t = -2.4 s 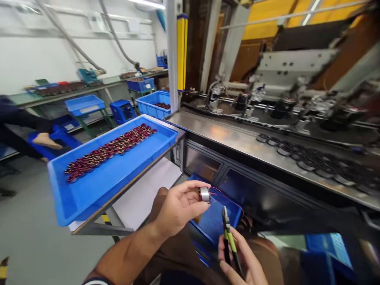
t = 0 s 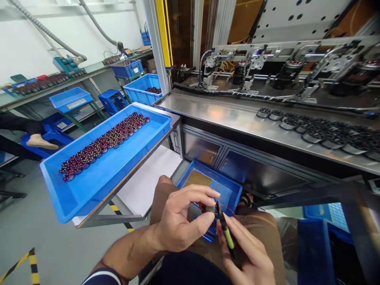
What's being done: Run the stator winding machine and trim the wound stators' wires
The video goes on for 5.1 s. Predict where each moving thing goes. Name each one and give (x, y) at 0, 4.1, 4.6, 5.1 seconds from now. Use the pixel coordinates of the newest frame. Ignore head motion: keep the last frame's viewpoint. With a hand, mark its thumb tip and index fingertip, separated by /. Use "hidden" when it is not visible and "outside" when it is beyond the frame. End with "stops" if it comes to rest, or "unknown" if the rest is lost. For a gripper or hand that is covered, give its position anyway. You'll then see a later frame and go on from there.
green and black wire cutters: (227, 234) (223, 104) stops
left hand: (212, 217)/(217, 207) outside unknown

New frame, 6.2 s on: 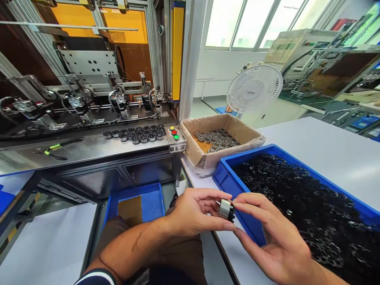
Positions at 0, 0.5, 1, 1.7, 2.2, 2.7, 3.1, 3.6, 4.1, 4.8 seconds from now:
steel stator core: (224, 209) (223, 208) (221, 210) (220, 206) (225, 207) (225, 208) (226, 209) (225, 210) (224, 211) (226, 218)
black plastic stator end cap: (232, 212) (229, 214) (227, 216) (213, 207) (219, 205) (219, 206) (220, 207) (220, 207) (218, 209) (225, 213)
black plastic stator end cap: hidden hidden hidden hidden (233, 213) (232, 214) (233, 215) (232, 214) (230, 216) (229, 224)
left hand: (240, 248)/(233, 201) (233, 251)/(229, 201) (231, 238)/(228, 204) (234, 224)/(231, 202) (236, 232)/(236, 200) (236, 238)/(231, 201) (236, 241)/(232, 201) (238, 241)/(232, 201) (235, 238)/(232, 204) (234, 235)/(245, 209)
right hand: (240, 222)/(234, 207) (239, 223)/(233, 211) (237, 225)/(229, 216) (264, 191)/(266, 191) (241, 214)/(234, 208) (238, 220)/(234, 207) (237, 220)/(234, 207) (238, 218)/(234, 207) (235, 222)/(230, 208) (234, 220)/(226, 206)

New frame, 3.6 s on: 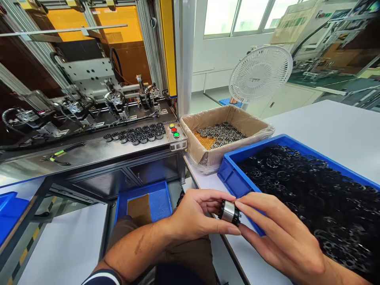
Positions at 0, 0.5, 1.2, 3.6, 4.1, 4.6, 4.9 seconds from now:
steel stator core: (228, 211) (227, 213) (229, 222) hidden hidden hidden hidden
black plastic stator end cap: (222, 209) (220, 211) (227, 215) hidden hidden hidden hidden
black plastic stator end cap: (236, 216) (234, 218) (232, 228) hidden hidden hidden hidden
steel stator core: hidden hidden hidden hidden hidden (229, 182) (240, 199)
black plastic stator end cap: hidden hidden hidden hidden hidden (250, 190) (250, 204)
left hand: (243, 247)/(235, 202) (239, 244)/(235, 205) (238, 241)/(250, 211) unknown
right hand: (243, 220)/(238, 209) (240, 224)/(234, 210) (238, 224)/(228, 208) unknown

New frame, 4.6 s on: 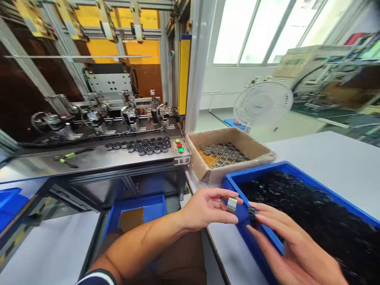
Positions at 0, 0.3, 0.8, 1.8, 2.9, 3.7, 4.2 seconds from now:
steel stator core: (232, 205) (242, 223) (245, 224) (232, 230) (230, 224) (222, 217) (219, 227)
black plastic stator end cap: (252, 215) (251, 230) (256, 232) (240, 236) (233, 230) (217, 220) (212, 226)
left hand: (243, 227)/(240, 199) (254, 262)/(249, 217) (257, 258)/(252, 214) (242, 262)/(240, 221) (241, 241)/(245, 219) (228, 223)/(229, 215) (236, 259)/(232, 220)
right hand: (256, 229)/(256, 218) (260, 242)/(256, 236) (264, 238)/(259, 223) (250, 243)/(243, 228) (240, 232)/(235, 214) (284, 198)/(270, 186) (282, 193)/(279, 191)

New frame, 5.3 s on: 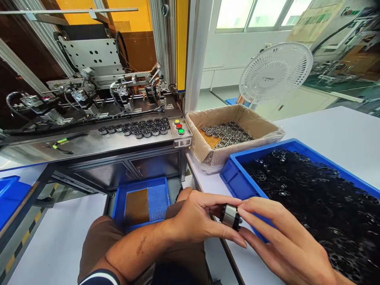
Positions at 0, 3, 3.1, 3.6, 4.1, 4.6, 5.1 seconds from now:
steel stator core: hidden hidden (228, 132) (237, 206) stops
black plastic stator end cap: hidden hidden hidden (251, 213) (246, 209) (244, 210) (242, 210)
left hand: (248, 261)/(244, 206) (232, 132)/(227, 129) (233, 140)/(228, 137) (257, 253)/(259, 200) (263, 251)/(256, 199) (259, 250)/(255, 198) (254, 248)/(252, 197)
right hand: (249, 230)/(241, 214) (268, 180)/(264, 181) (269, 179)/(264, 174) (264, 213)/(255, 207) (258, 218)/(250, 205) (253, 214)/(246, 202) (252, 216)/(247, 203)

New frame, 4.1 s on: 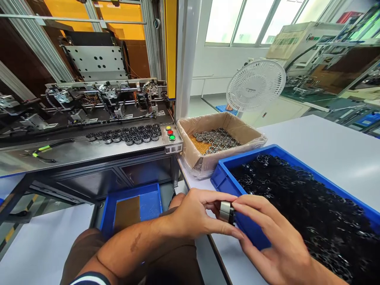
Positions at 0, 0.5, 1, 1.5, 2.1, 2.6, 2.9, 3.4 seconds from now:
steel stator core: (225, 211) (224, 211) (223, 211) (224, 214) (215, 206) (218, 199) (226, 213) (223, 213)
black plastic stator end cap: (232, 215) (231, 215) (229, 215) (230, 218) (209, 207) (212, 198) (220, 211) (217, 211)
left hand: (247, 256)/(241, 203) (243, 255)/(241, 203) (239, 254)/(238, 202) (243, 246)/(239, 205) (233, 225)/(229, 200) (229, 219)/(228, 193) (238, 255)/(234, 204) (238, 251)/(231, 202)
right hand: (243, 222)/(235, 211) (239, 219)/(232, 208) (238, 221)/(233, 209) (237, 223)/(232, 211) (277, 193)/(267, 192) (268, 183)/(264, 183) (245, 218)/(237, 214) (238, 224)/(232, 211)

